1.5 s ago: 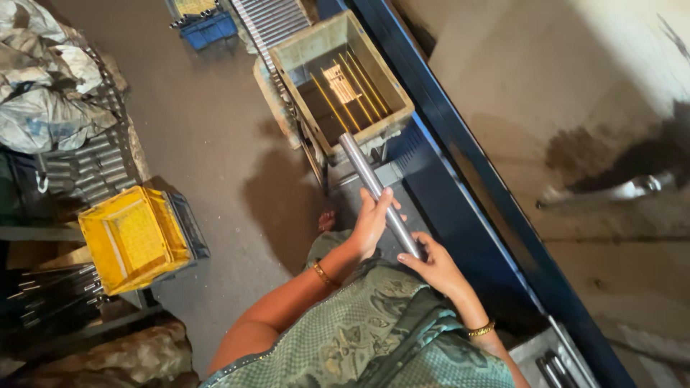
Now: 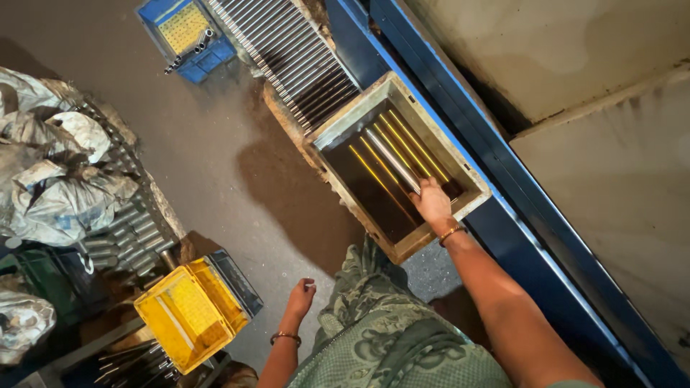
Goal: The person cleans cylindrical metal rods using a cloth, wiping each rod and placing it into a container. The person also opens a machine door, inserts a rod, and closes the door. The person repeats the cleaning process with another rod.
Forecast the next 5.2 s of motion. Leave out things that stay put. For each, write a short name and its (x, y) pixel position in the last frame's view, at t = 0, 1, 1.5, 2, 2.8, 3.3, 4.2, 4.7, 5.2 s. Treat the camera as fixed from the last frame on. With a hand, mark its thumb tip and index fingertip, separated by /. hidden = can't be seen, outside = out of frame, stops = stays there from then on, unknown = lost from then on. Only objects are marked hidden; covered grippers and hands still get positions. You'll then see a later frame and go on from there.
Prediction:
sliding machine door with grid window and handle: (625, 205) (625, 205) (625, 205) (625, 205) (625, 205) (625, 205) (625, 205) outside outside
left hand: (318, 280)/(314, 274) (315, 285)/(312, 280) (329, 273)/(325, 270) (346, 302)/(342, 296) (434, 303)/(433, 295) (399, 308)/(406, 300) (583, 292)/(594, 267) outside outside
right hand: (410, 193)/(419, 179) (419, 203)/(418, 189) (437, 205)/(484, 185) (483, 317)/(498, 288) outside outside outside outside outside

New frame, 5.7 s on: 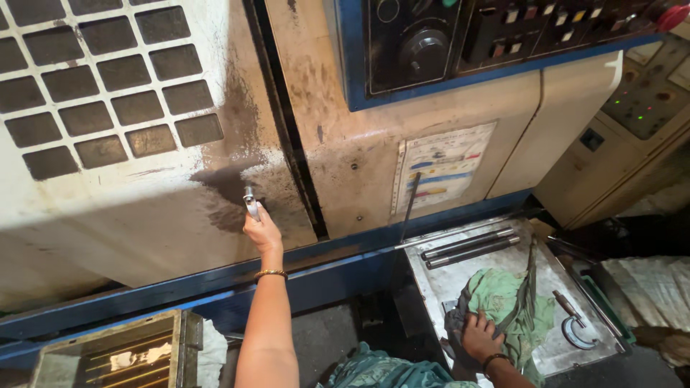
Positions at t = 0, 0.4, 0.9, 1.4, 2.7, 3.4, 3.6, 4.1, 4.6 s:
right hand: (449, 323)/(466, 308) (448, 323)/(465, 306) (447, 322)/(465, 306) (397, 233)/(397, 218) (312, 139)/(307, 127) stops

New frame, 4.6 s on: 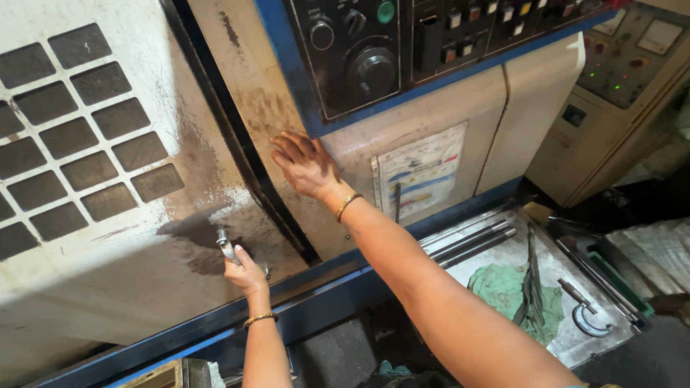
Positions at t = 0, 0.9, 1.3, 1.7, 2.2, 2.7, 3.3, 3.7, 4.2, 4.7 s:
left hand: (235, 242)/(238, 247) (235, 231)/(230, 230) (236, 229)/(234, 232) (238, 232)/(236, 235) (239, 234)/(236, 234) (242, 232)/(239, 238) (242, 234)/(242, 241) (242, 234)/(241, 241) (241, 235)/(243, 242) (239, 241)/(237, 242)
right hand: (286, 166)/(278, 154) (284, 155)/(264, 126) (279, 151)/(259, 126) (282, 152)/(260, 128) (287, 150)/(262, 130) (293, 154)/(266, 132) (296, 154)/(267, 132) (297, 154)/(268, 133) (293, 164)/(274, 137) (282, 166)/(277, 144)

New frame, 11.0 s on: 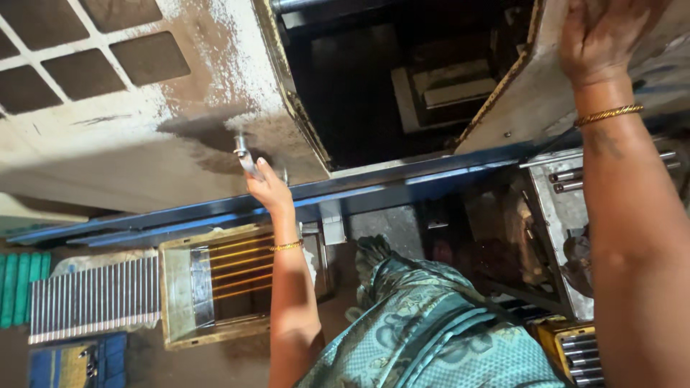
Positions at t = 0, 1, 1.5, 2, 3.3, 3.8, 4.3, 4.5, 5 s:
sliding machine door with grid window and handle: (97, 108) (105, 109) (99, 106) (98, 117) (82, 126) (95, 139) (111, 133) (112, 124) (112, 100)
shiny steel rod: (318, 2) (318, 2) (318, 2) (318, 2) outside (366, 40) (391, 89) (400, 109) (406, 164)
left hand: (260, 159)/(258, 159) (266, 158)/(264, 158) (267, 159)/(268, 162) (265, 162)/(265, 164) (258, 176)/(263, 179) (261, 176)/(261, 176) (260, 178)/(263, 182) (260, 171)/(265, 180) (259, 151)/(256, 150)
right hand: (579, 17)/outside outside (581, 1)/outside (363, 95)/(357, 75) outside (379, 27)/(374, 28) (387, 101)/(391, 88) (395, 122)/(398, 107) (398, 167)/(398, 152)

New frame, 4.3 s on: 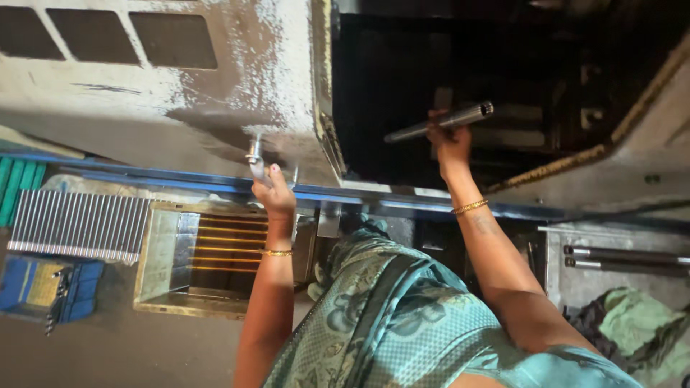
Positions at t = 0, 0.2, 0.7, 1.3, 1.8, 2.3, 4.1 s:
sliding machine door with grid window and handle: (129, 81) (133, 73) (137, 49) (232, 86) (240, 145) (240, 156) (240, 156)
shiny steel rod: (440, 123) (443, 145) (429, 197) (597, 278) (625, 311) (596, 291) (589, 276)
left hand: (274, 165)/(276, 170) (276, 159)/(278, 169) (280, 140)/(277, 136) (270, 133)/(258, 123) (242, 138)/(231, 132) (307, 210)/(299, 201) (333, 300)/(331, 301)
right hand: (428, 122)/(437, 109) (430, 147)/(438, 132) (419, 197)/(424, 183) (595, 268)/(610, 261) (644, 299)/(655, 304) (609, 274)/(606, 282) (614, 219)/(604, 222)

